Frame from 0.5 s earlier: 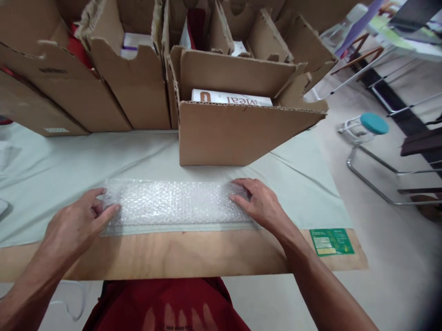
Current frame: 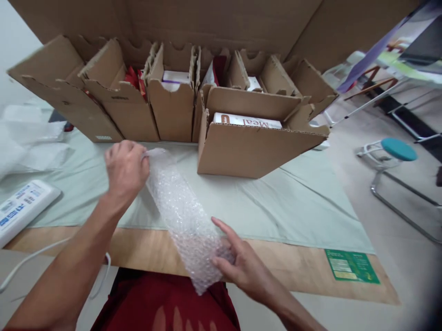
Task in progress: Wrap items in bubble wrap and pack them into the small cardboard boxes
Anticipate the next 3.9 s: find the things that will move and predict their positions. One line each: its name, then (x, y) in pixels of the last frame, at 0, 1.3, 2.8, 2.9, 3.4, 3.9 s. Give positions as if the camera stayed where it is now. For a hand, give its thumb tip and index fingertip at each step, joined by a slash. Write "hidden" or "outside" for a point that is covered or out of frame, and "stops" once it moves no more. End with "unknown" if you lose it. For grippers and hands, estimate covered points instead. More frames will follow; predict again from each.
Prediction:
long bubble wrap sheet: (181, 217) (168, 189) (171, 195) (170, 197) (170, 191) (176, 226)
left hand: (146, 157)/(146, 154) (154, 219)/(159, 201) (161, 221)/(164, 210) (160, 219)/(163, 209) (154, 211)/(148, 194) (173, 228)/(178, 209)
right hand: (217, 256)/(212, 218) (180, 216)/(190, 193) (183, 216)/(176, 212) (184, 214)/(178, 208) (182, 207)/(175, 200) (193, 213)/(193, 194)

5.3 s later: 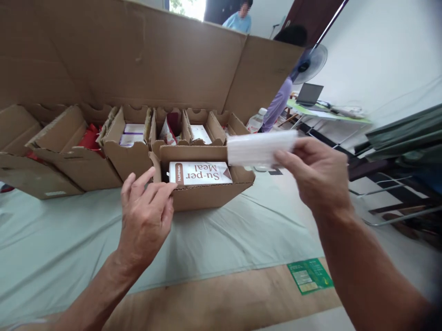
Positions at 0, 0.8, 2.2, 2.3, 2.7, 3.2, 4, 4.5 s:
long bubble wrap sheet: (261, 148) (233, 161) (221, 166) (220, 167) hidden hidden hidden hidden
small cardboard box with Super Meal carton: (200, 181) (200, 181) (200, 181) (200, 181) (200, 181) (200, 181) (156, 213) (132, 215)
left hand: (168, 196)/(179, 187) (168, 193)/(178, 179) (169, 195)/(174, 176) (169, 195)/(174, 176) (171, 196)/(173, 174) (171, 188)/(157, 163) (128, 235)/(112, 204) (96, 245)/(76, 214)
right hand: (271, 154)/(273, 152) (224, 150)/(235, 148) (226, 169)/(225, 170) (220, 169)/(224, 169) (222, 170)/(223, 165) (245, 187)/(245, 169) (205, 228)/(208, 201) (189, 230)/(188, 203)

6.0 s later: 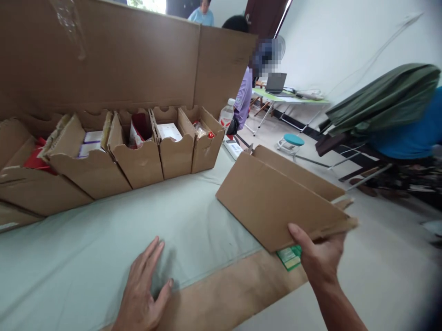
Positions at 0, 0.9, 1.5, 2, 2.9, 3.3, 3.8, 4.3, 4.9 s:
small cardboard box with Super Meal carton: (280, 202) (242, 148) (232, 139) (225, 135) stops
small cardboard box with red cracker packet: (205, 140) (205, 140) (205, 140) (205, 140) (219, 191) (228, 228) (135, 186) (133, 182) (133, 182)
left hand: (162, 271)/(162, 244) (162, 272)/(170, 257) (162, 273)/(170, 257) (163, 272)/(170, 257) (159, 274)/(162, 250) (177, 261)/(167, 225) (121, 226)/(97, 200) (104, 288)/(105, 258) (110, 302)/(111, 274)
right hand: (286, 221)/(328, 203) (236, 161)/(271, 146) (226, 159)/(242, 142) (216, 152)/(217, 135) unknown

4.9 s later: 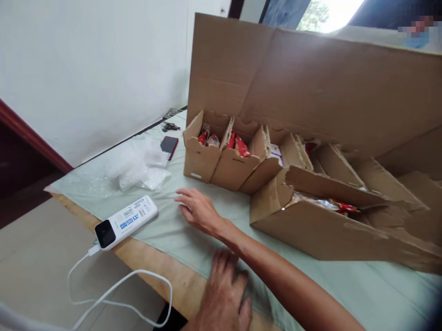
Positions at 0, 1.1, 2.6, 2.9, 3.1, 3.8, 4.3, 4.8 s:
squarish bubble wrap sheet: (155, 157) (226, 225) (281, 303) (296, 319) (295, 318) (287, 310) (293, 316) (294, 304)
left hand: (245, 301)/(249, 276) (233, 288)/(230, 253) (262, 281)/(241, 297) (252, 315)/(223, 327) (248, 322)/outside (251, 301)/(247, 268) outside/(262, 293) (256, 285)/(248, 270)
right hand: (181, 207)/(172, 203) (244, 216)/(246, 217) (315, 321)/(304, 320) (332, 291)/(326, 298) (328, 277)/(320, 273) outside/(342, 316) outside outside/(350, 320)

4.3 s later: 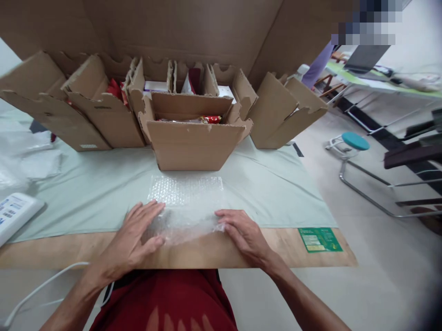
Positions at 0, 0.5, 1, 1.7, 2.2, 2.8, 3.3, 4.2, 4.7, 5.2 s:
squarish bubble wrap sheet: (188, 210) (193, 202) (189, 202) (191, 231) (189, 226) (182, 206) (181, 209) (192, 213) (256, 161) (214, 114)
left hand: (158, 234)/(165, 208) (160, 205)/(159, 199) (155, 205)/(150, 192) (175, 192)/(182, 178) (175, 260)/(185, 230) (170, 217)/(170, 201) (167, 210)/(169, 202) (184, 210)/(186, 194) (173, 140)/(181, 130) (167, 159)/(182, 154)
right hand: (225, 222)/(217, 223) (226, 207)/(226, 192) (221, 196)/(223, 187) (205, 274)/(192, 260) (211, 257)/(196, 243) (197, 230)/(186, 224) (190, 221)/(185, 210) (197, 214)/(193, 206) (261, 164)/(256, 160) (228, 112)/(222, 115)

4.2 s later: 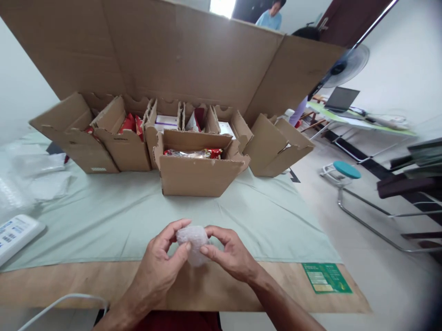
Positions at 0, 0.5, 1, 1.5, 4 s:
small cardboard box with red cracker packet: (197, 165) (197, 165) (198, 166) (198, 166) (210, 208)
squarish bubble wrap sheet: (193, 244) (255, 197) (217, 152) (213, 174) hidden
left hand: (186, 241)/(188, 223) (180, 172)/(188, 165) (174, 189)/(188, 185) (174, 191)/(187, 186) (159, 205)/(162, 190)
right hand: (200, 247)/(195, 237) (259, 200)/(254, 196) (228, 152)/(224, 154) (227, 168)/(223, 174) (255, 254)/(261, 189)

